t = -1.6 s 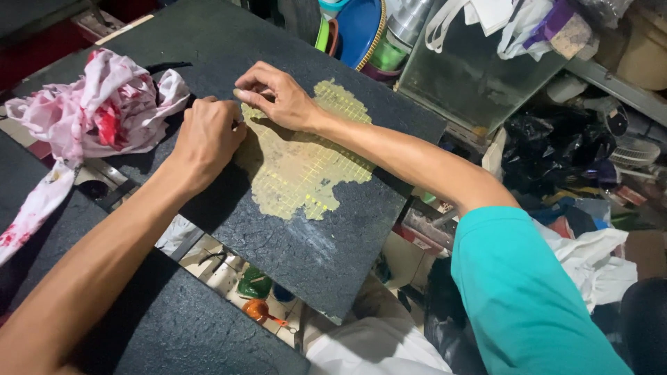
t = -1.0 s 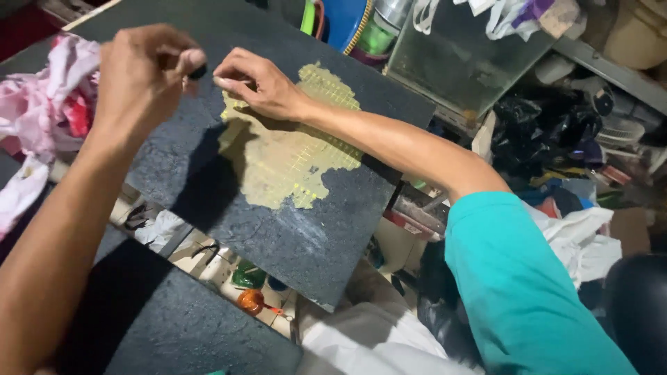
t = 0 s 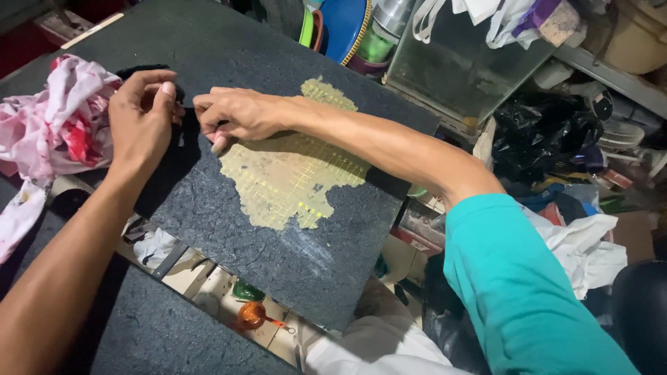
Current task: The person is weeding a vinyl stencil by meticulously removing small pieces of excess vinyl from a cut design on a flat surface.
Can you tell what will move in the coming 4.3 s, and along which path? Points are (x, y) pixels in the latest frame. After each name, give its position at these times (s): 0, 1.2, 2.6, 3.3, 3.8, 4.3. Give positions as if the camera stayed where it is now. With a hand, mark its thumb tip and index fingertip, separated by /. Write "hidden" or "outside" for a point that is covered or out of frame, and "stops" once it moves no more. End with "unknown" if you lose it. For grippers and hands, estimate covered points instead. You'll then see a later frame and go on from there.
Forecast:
small black wad of vinyl scraps: (177, 94) (176, 103) (180, 90) (225, 95) (232, 108) (219, 101)
left hand: (167, 87)/(176, 78) (171, 93)/(179, 81) (187, 94)/(189, 79) (229, 109)/(232, 80) (251, 135)/(245, 99) (226, 101)/(227, 94)
right hand: (212, 137)/(224, 140) (215, 146)/(191, 134) (195, 90)/(195, 79) (248, 110)/(224, 60) (240, 136)/(206, 67) (226, 101)/(207, 49)

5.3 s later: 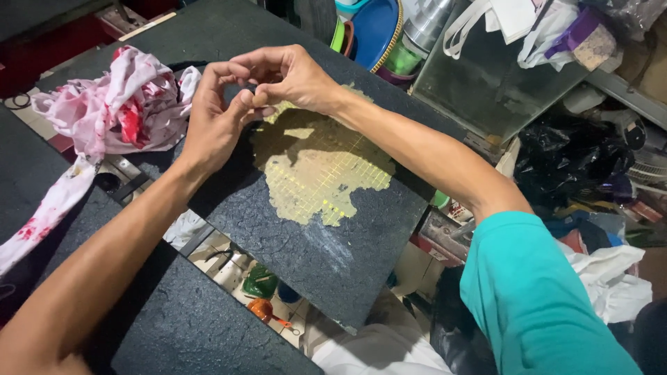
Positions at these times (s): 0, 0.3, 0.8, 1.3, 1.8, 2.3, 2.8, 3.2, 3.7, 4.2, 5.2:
small black wad of vinyl scraps: (250, 90) (253, 95) (268, 97) (281, 75) (282, 85) (256, 126) (249, 129) (249, 130) (250, 127) (247, 126) (264, 72)
left hand: (253, 93)/(247, 76) (247, 90)/(230, 83) (259, 86)/(240, 91) (251, 92)/(246, 98) (249, 124)/(240, 132) (243, 125)/(234, 125) (240, 105)/(238, 123) (209, 79)/(215, 99) (214, 83)/(219, 100) (210, 83)/(217, 100) (260, 118)/(243, 115)
right hand: (252, 95)/(230, 66) (252, 94)/(238, 81) (268, 90)/(245, 69) (266, 72)/(265, 69) (276, 95)/(266, 78) (254, 143)/(250, 120) (250, 144)/(249, 120) (252, 142)/(245, 135) (245, 138)/(243, 128) (244, 141)/(240, 126) (249, 89)/(264, 68)

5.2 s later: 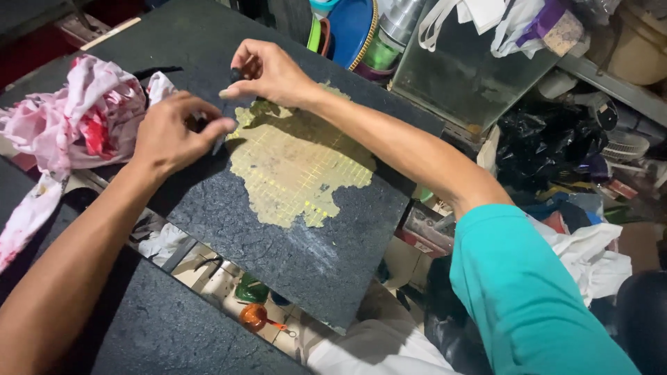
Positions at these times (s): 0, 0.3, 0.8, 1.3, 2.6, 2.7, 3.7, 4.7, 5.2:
small black wad of vinyl scraps: (236, 75) (237, 82) (239, 92) (241, 102) (241, 89) stops
left hand: (235, 122)/(218, 120) (228, 126)/(230, 125) (227, 122)/(211, 119) (217, 127)/(219, 133) (231, 116)/(217, 117) (226, 116)/(217, 120) (243, 109)/(228, 117) (231, 113)/(216, 118) (218, 107)/(212, 117)
right hand: (222, 94)/(236, 72) (222, 75)/(230, 79) (233, 95)/(223, 87) (239, 118)/(232, 102) (238, 97)/(236, 88) stops

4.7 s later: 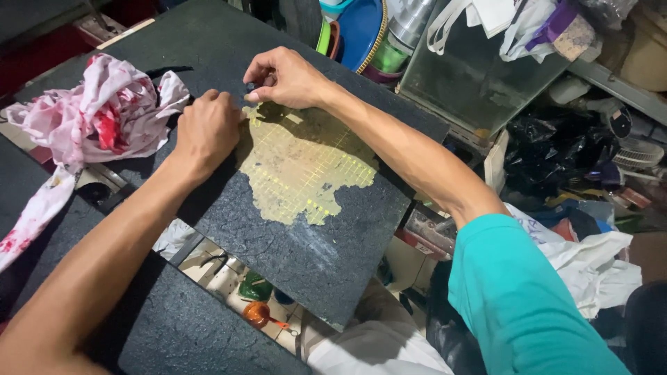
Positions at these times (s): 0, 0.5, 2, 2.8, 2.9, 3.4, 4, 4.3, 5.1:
small black wad of vinyl scraps: (250, 87) (253, 87) (226, 120) (226, 121) (224, 120) (227, 119) stops
left hand: (240, 110)/(225, 115) (228, 104)/(222, 113) (223, 90)/(207, 96) (199, 89)/(191, 90) (199, 89)/(190, 92) (195, 90)/(188, 91) (201, 91)/(193, 91) (205, 96)/(208, 94) (204, 92)/(212, 98)
right hand: (246, 97)/(248, 85) (247, 98)/(248, 85) (226, 132)/(238, 131) (225, 123)/(232, 119) (229, 118)/(231, 116) (217, 119)/(221, 119) (237, 113)/(225, 120) (228, 123)/(219, 120) (234, 114)/(213, 118)

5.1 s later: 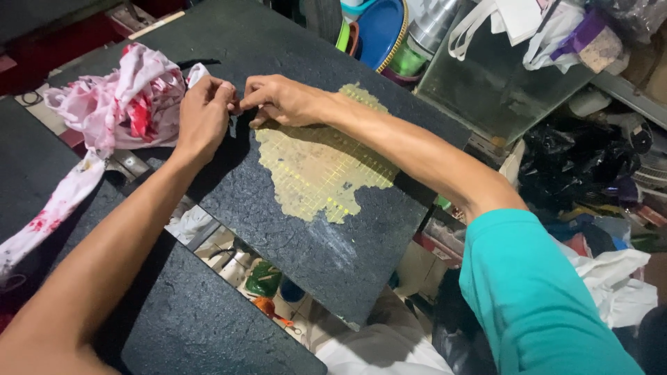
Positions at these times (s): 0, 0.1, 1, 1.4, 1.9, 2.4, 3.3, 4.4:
small black wad of vinyl scraps: (250, 111) (249, 109) (249, 112) (249, 113) hidden hidden (234, 62) (212, 75)
left hand: (228, 87)/(235, 93) (229, 87)/(235, 91) (258, 116)/(242, 101) (266, 112)/(255, 107) (258, 123)/(243, 119) (256, 116)/(243, 108) (245, 72)/(230, 56) (222, 74)/(220, 60)
right hand: (256, 109)/(236, 113) (255, 102)/(240, 108) (263, 119)/(244, 111) (286, 54)/(267, 32) (335, 123)/(324, 112) (340, 118)/(329, 107) (336, 118)/(326, 110) (251, 117)/(251, 107)

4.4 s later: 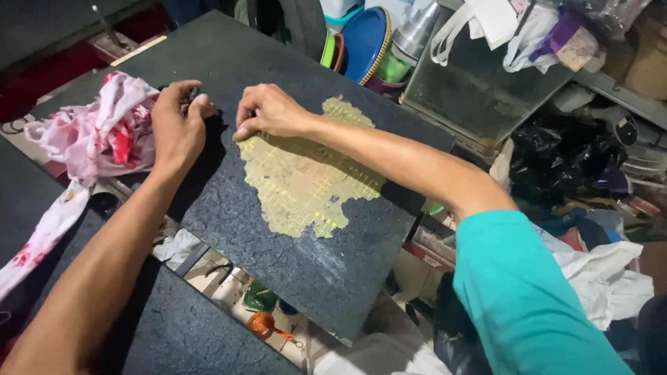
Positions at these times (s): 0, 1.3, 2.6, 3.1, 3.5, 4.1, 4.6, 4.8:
small black wad of vinyl scraps: (193, 97) (211, 99) (237, 120) (231, 122) (233, 124) (218, 119) (240, 115) (238, 118)
left hand: (203, 95)/(200, 81) (214, 105)/(214, 82) (246, 128)/(231, 108) (244, 123)/(220, 102) (239, 124)/(222, 104) (245, 128)/(207, 97) (171, 74)/(176, 90) (181, 78)/(183, 91)
right hand: (235, 136)/(234, 126) (230, 123)/(241, 121) (244, 102)/(255, 106) (236, 108)/(244, 128) (234, 117)/(230, 113) (231, 123)/(233, 127) (242, 116)/(240, 120) (239, 118)/(237, 119)

